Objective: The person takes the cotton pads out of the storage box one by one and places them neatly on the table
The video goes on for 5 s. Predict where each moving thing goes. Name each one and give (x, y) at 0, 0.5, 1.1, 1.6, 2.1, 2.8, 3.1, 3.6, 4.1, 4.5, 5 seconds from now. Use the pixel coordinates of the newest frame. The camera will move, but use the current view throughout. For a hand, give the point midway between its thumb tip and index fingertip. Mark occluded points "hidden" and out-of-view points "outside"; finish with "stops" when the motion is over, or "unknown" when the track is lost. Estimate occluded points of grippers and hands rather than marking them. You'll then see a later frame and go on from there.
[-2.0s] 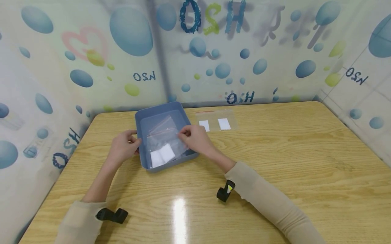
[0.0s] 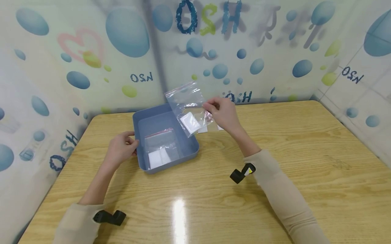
clear zip bag with white cotton pad: (188, 110) (202, 99) (221, 89) (234, 88) (245, 93) (248, 107) (248, 111) (247, 115) (246, 117) (245, 118) (245, 121)
right hand: (201, 106) (216, 97) (235, 90) (246, 89) (255, 95) (258, 107) (257, 110) (256, 114) (253, 118) stops

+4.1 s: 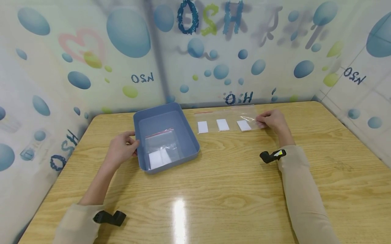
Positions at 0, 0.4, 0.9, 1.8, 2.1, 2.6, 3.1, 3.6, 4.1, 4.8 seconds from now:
right hand: (254, 118) (255, 119) (256, 119) (253, 107) (248, 103) (240, 99) (229, 100) (214, 106) (200, 113) (184, 127)

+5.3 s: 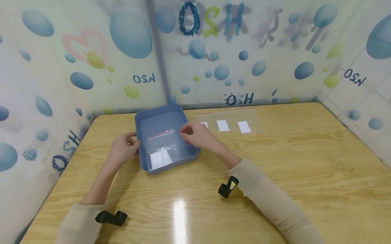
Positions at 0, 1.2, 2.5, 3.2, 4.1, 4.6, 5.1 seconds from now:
clear zip bag with white cotton pad: (161, 150) (161, 150) (164, 146) (169, 143) (188, 137) (203, 133) (211, 126)
right hand: (177, 135) (170, 143) (165, 136) (173, 130) (196, 126) (210, 120) (217, 114)

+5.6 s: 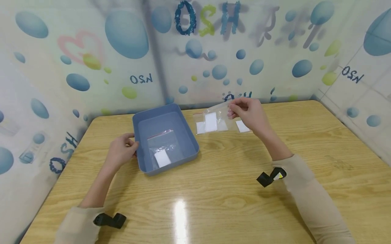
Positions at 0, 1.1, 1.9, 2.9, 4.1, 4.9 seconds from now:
clear zip bag with white cotton pad: (219, 117) (242, 108) (262, 113) (270, 122) (273, 121) (269, 122)
right hand: (226, 106) (254, 96) (269, 103) (277, 111) (283, 113) (280, 115)

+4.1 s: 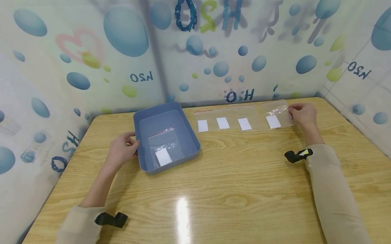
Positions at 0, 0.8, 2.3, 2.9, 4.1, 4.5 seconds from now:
clear zip bag with white cotton pad: (279, 115) (274, 116) (269, 121) stops
right hand: (286, 108) (282, 111) (280, 98) (269, 96) (246, 94) (238, 94)

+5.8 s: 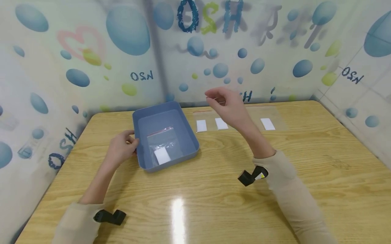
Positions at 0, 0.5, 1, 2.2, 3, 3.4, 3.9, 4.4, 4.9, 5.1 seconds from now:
clear zip bag with white cotton pad: (163, 146) (163, 146) (163, 146) (163, 146) (161, 146) (160, 147) (159, 146) (157, 144) (157, 140) (157, 138)
right hand: (203, 97) (188, 106) (179, 117) (172, 132) (171, 141) (169, 139) (167, 139) (165, 139) (165, 134) (166, 132)

